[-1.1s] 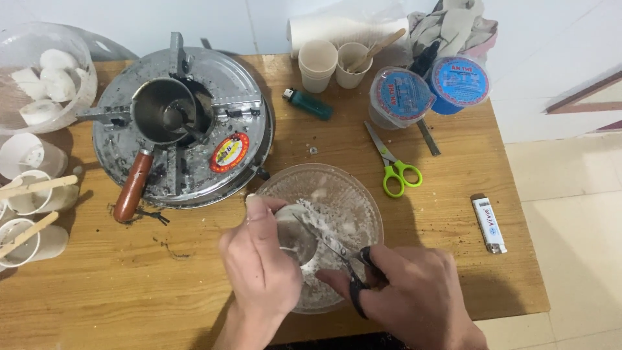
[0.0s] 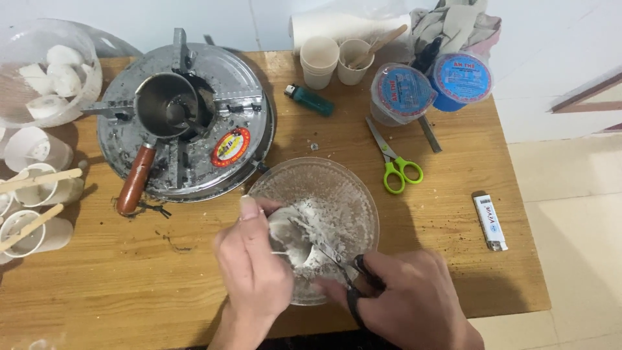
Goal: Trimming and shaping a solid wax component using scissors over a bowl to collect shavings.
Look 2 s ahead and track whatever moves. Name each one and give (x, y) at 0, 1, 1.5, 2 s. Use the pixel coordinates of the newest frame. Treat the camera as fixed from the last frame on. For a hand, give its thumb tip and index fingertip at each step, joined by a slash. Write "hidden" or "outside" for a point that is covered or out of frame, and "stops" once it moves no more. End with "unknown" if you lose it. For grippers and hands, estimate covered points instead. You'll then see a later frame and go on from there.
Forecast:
black-handled scissors: (343, 268) (340, 285) (344, 277) (364, 252)
left hand: (247, 208)/(290, 218) (248, 226)/(266, 229) (262, 221)/(243, 215) (281, 184)/(306, 226)
right hand: (322, 285)/(382, 293) (309, 298)/(368, 312) (311, 311)/(367, 322) (335, 273)/(392, 244)

